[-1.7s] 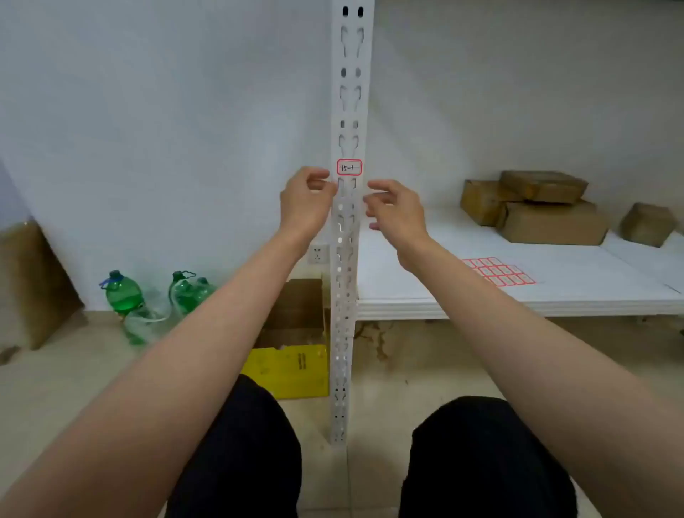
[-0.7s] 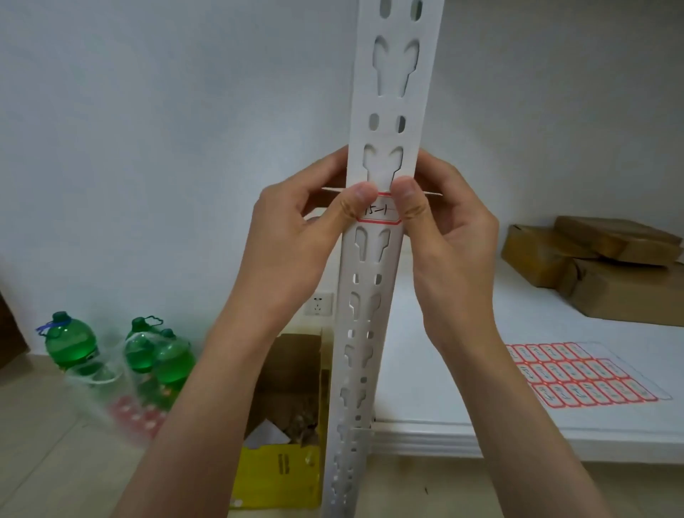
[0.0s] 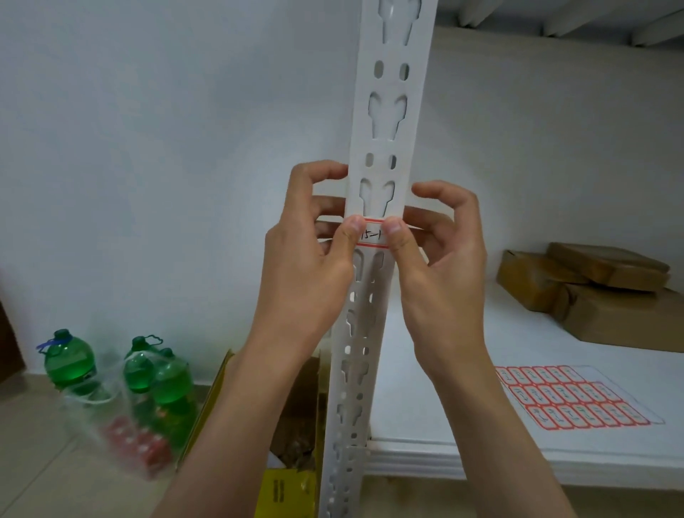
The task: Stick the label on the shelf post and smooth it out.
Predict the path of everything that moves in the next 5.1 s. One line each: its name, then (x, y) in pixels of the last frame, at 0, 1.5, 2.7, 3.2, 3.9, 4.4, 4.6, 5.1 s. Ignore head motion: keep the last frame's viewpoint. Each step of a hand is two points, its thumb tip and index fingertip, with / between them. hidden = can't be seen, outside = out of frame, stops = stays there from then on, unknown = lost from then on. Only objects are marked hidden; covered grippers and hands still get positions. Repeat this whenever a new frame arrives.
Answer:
left hand: (367, 212)/(350, 169) (367, 213)/(347, 197) (365, 214)/(348, 207) (363, 215)/(346, 210) (364, 214)/(346, 212) (364, 218)/(347, 213) (365, 214)/(350, 190) (362, 216)/(356, 190)
right hand: (386, 215)/(415, 185) (391, 232)/(392, 225) (390, 229)/(396, 221) (389, 231)/(388, 227) (392, 227)/(401, 216) (391, 228)/(397, 229) (403, 223)/(413, 206) (377, 221)/(355, 216)

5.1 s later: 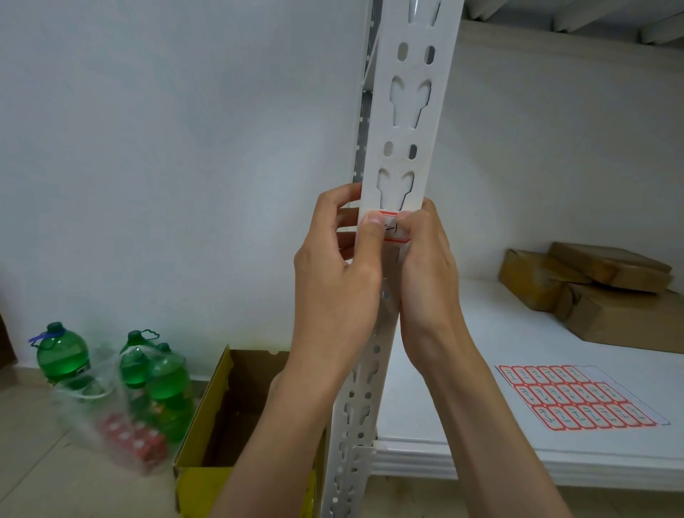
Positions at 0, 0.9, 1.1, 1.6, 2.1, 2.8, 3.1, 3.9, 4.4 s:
right hand: (392, 213)/(370, 209) (398, 217)/(371, 215) (398, 213)/(372, 211) (399, 207)/(375, 209) (400, 206)/(381, 219) (403, 203)/(381, 207) (420, 203)/(391, 196) (412, 221)/(421, 213) (440, 230)/(446, 228)

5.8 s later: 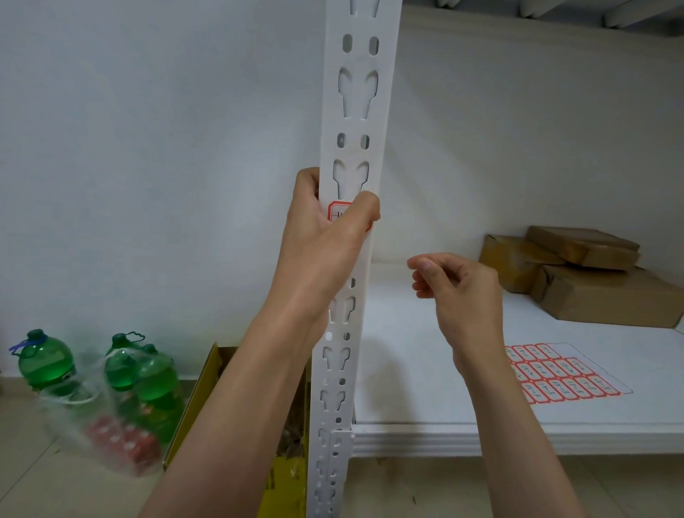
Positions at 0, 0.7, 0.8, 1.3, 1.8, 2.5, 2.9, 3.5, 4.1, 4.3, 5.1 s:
left hand: (371, 198)/(357, 187) (372, 197)/(357, 188) (371, 198)/(356, 189) (364, 211)/(360, 189) (349, 216)/(359, 194) (349, 214)/(361, 190) (341, 209)/(353, 183) (348, 205)/(355, 179) (345, 211)/(356, 188) (345, 210)/(357, 185) (336, 212)/(351, 193)
right hand: (426, 258)/(414, 262) (419, 296)/(417, 303) (420, 298)/(429, 307) (423, 249)/(408, 221) (352, 208)/(333, 189) (364, 214)/(338, 191) (381, 211)/(367, 179) (374, 212)/(382, 203) (419, 240)/(426, 242) (401, 250)/(407, 254) (439, 316)/(416, 302)

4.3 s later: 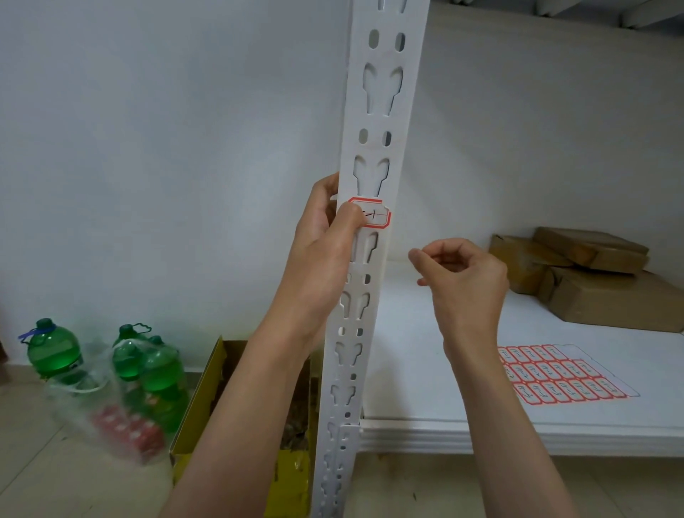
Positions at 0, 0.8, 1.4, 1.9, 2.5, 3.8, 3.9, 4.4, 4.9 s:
left hand: (364, 206)/(376, 181) (355, 207)/(369, 189) (391, 185)/(355, 163) (390, 187)/(356, 164) (381, 196)/(367, 173) (363, 191)/(371, 199) stops
right hand: (414, 247)/(421, 251) (449, 315)/(426, 300) (399, 195)/(366, 181) (396, 196)/(368, 192) (395, 206)/(359, 193) (367, 205)/(346, 203) (368, 205)/(345, 203) (377, 203)/(349, 213) (372, 205)/(349, 219)

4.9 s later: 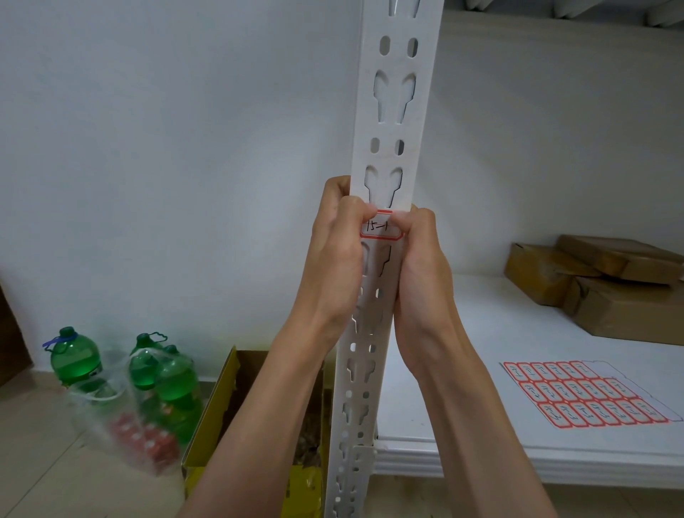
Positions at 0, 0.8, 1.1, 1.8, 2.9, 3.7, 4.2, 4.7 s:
left hand: (372, 201)/(381, 210) (376, 205)/(384, 206) (377, 205)/(386, 204) (375, 207)/(384, 207) (373, 204)/(387, 204) (374, 206)/(385, 203) (372, 204)/(383, 199) (372, 203)/(383, 193)
right hand: (384, 216)/(361, 230) (388, 218)/(353, 218) (387, 217)/(357, 219) (389, 220)/(364, 224) (390, 220)/(358, 219) (387, 227)/(356, 219) (389, 230)/(359, 216) (399, 244)/(368, 205)

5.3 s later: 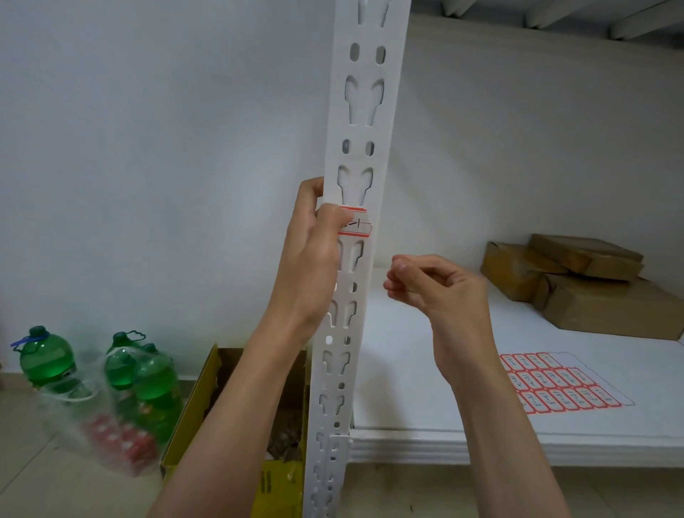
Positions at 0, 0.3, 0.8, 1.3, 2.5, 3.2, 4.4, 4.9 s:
left hand: (348, 203)/(357, 191) (347, 207)/(357, 194) (350, 209)/(358, 197) (343, 210)/(356, 203) (367, 194)/(351, 197) (363, 196)/(357, 197) stops
right hand: (397, 265)/(394, 267) (414, 334)/(403, 339) (435, 352)/(421, 353) (430, 302)/(411, 303) (373, 217)/(343, 202) (368, 217)/(338, 209) stops

